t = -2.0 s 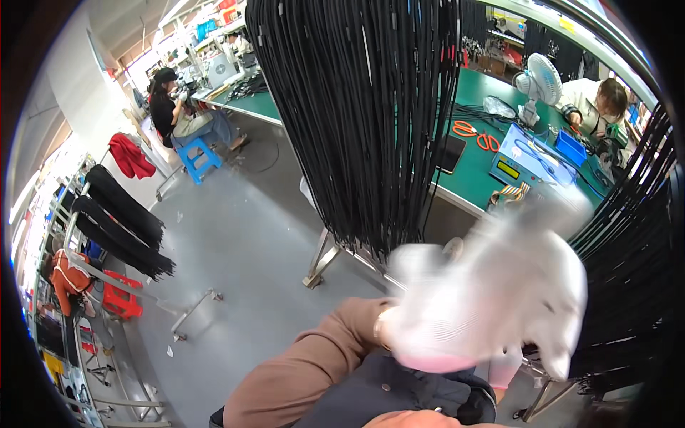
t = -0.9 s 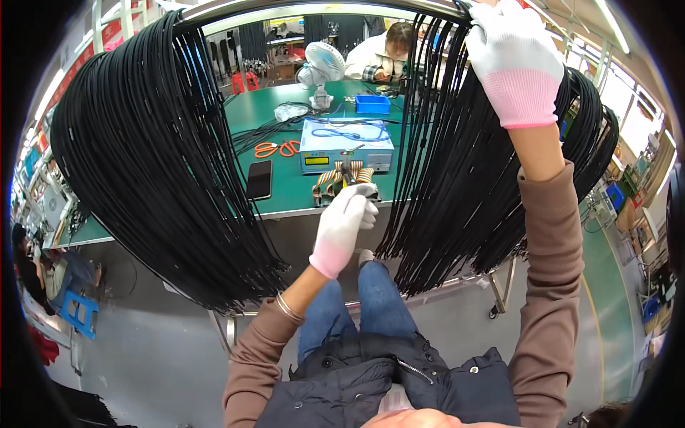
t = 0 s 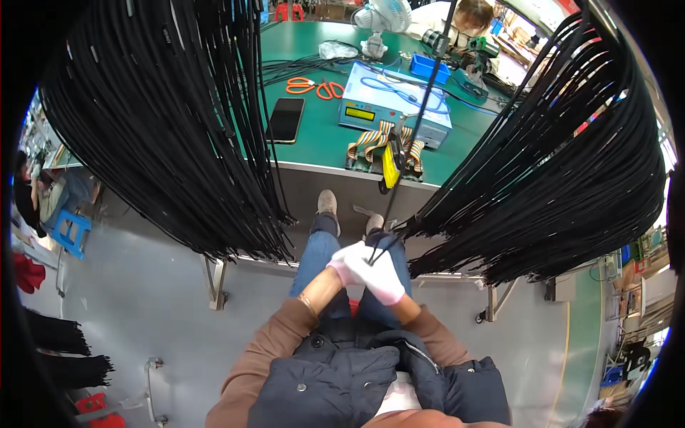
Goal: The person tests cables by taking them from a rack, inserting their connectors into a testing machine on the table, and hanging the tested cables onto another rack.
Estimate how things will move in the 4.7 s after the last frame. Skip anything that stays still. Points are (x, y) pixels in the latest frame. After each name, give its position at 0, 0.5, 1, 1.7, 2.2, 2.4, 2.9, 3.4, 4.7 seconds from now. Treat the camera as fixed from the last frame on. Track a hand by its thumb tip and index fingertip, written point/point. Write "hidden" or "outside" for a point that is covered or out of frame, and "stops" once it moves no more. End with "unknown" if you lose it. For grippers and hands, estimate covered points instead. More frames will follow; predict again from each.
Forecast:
black braided cable: (424, 105) (439, 160) (440, 162) (452, 156) (449, 159) (453, 164) (383, 141) (388, 133) (316, 232)
left hand: (355, 241)/(364, 245) (367, 240)/(376, 242) (367, 240)/(372, 226) (358, 179)/(364, 183) (360, 181)/(369, 182) (359, 178)/(369, 179) (347, 189)/(360, 192) (395, 253)/(403, 236) (381, 182)/(383, 173)
right hand: (351, 257)/(341, 251) (382, 242)/(379, 228) (381, 216)/(378, 206) (409, 202)/(401, 201) (407, 201)/(404, 202) (409, 199)/(408, 200) (411, 193)/(415, 195) (420, 186)/(425, 182) (426, 171)/(425, 158)

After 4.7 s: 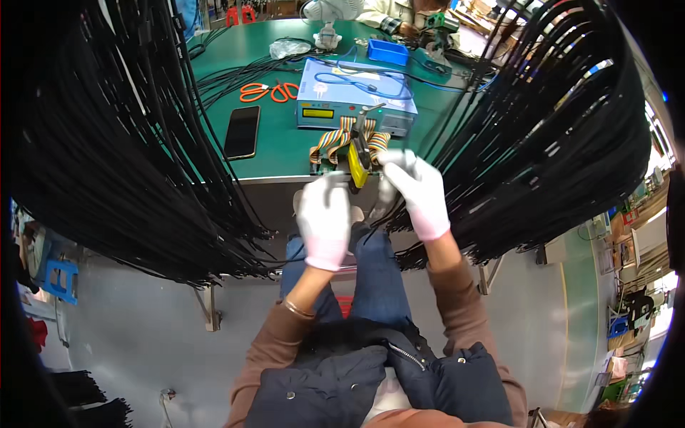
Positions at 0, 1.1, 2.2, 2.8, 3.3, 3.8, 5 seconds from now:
black braided cable: (280, 261) (218, 132) (218, 132) (218, 132) hidden hidden hidden
black braided cable: (444, 134) (414, 166) (389, 157) (308, 167) (198, 104) (254, 161) (254, 161)
black braided cable: hidden hidden hidden hidden hidden (476, 91) (391, 139)
left hand: (341, 189)/(342, 177) (342, 239)/(347, 231) (318, 188)/(332, 183) (320, 221)/(333, 222) (244, 211)/(245, 189) (367, 156)/(374, 134) (343, 248)/(351, 250)
right hand: (386, 170)/(384, 155) (366, 276)/(353, 261) (374, 194)/(368, 191) (377, 188)/(379, 187) (435, 158)/(444, 140) unknown

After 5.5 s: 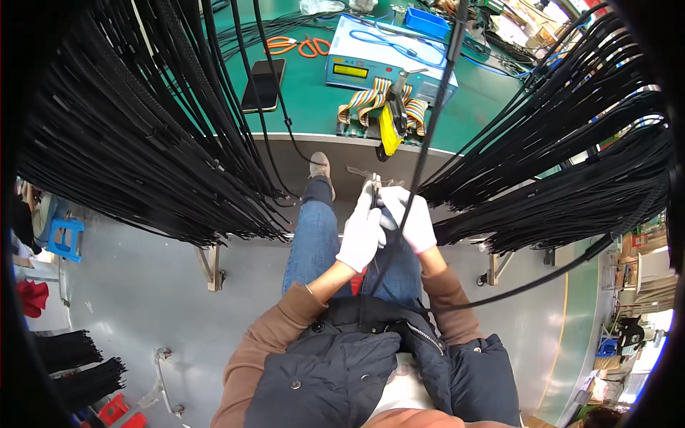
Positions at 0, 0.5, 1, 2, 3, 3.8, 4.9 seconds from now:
black braided cable: (429, 134) (456, 128) (430, 125) (382, 132) (358, 44) (290, 95) (290, 95)
black braided cable: hidden hidden hidden hidden hidden (461, 89) (528, 153)
left hand: (374, 216)/(376, 194) (364, 196)/(358, 167) (356, 155)/(363, 155) (346, 142)/(355, 142) (315, 219)/(311, 188) (423, 165)/(431, 139) (368, 213)/(374, 207)
right hand: (390, 204)/(386, 194) (378, 185)/(374, 180) (411, 168)/(409, 166) (410, 164)/(411, 164) (459, 145)/(467, 131) (502, 56)/(533, 35) (385, 248)/(378, 237)

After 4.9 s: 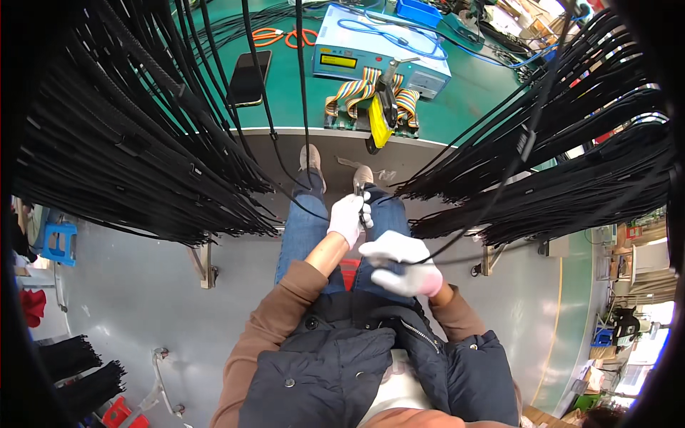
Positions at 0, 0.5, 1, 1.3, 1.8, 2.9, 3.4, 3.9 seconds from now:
black braided cable: (524, 144) (508, 139) (524, 150) (532, 156) (510, 148) (185, 107) (207, 121) (243, 84)
black braided cable: hidden hidden hidden hidden hidden (506, 73) (495, 81) (483, 94)
left hand: (361, 206)/(366, 200) (354, 192)/(354, 169) (339, 141)/(350, 146) (337, 133)/(349, 137) (344, 170)/(355, 170) (418, 134)/(423, 100) (330, 142)/(336, 140) (344, 192)/(350, 196)
right hand: (378, 242)/(371, 232) (391, 173)/(380, 168) (407, 157)/(397, 157) (401, 158)/(398, 160) (403, 149)/(407, 151) unknown

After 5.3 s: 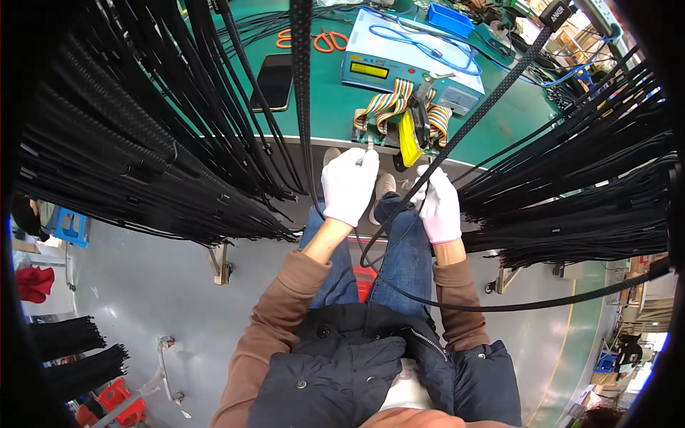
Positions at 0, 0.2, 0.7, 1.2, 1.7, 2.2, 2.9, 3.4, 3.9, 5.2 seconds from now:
black braided cable: (476, 116) (485, 117) (445, 99) (429, 104) (210, 27) (99, 216) (255, 86) (265, 91) hidden hidden
black braided cable: hidden hidden hidden hidden hidden (539, 103) (498, 107) (525, 131) (546, 166) (520, 188)
left hand: (370, 158)/(369, 166) (370, 157)/(364, 159) (368, 150)/(365, 156) (387, 252)/(388, 251) (241, 159)/(249, 133) (451, 150)/(463, 129) (364, 144)/(373, 149) (363, 201)/(369, 211) (389, 219)/(398, 220) (364, 150)/(378, 154)

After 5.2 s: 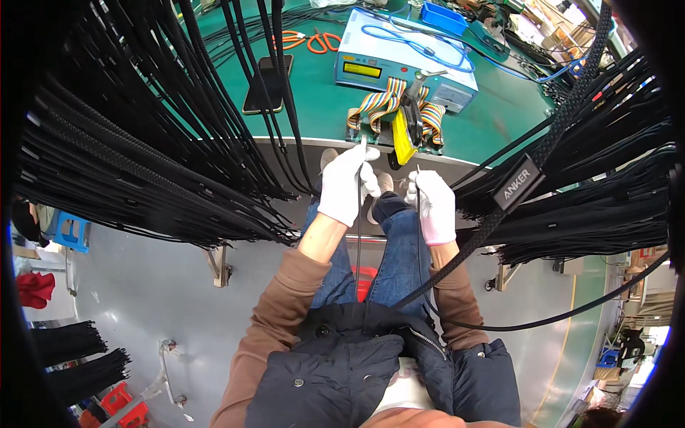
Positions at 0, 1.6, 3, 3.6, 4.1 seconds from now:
black braided cable: (517, 184) (318, 93) stops
black braided cable: hidden (572, 107) (501, 139) (545, 151) (569, 146)
left hand: (359, 149)/(374, 153) (392, 195)/(390, 155) (383, 216)/(388, 219) (377, 204)/(373, 177) (360, 150)/(376, 158)

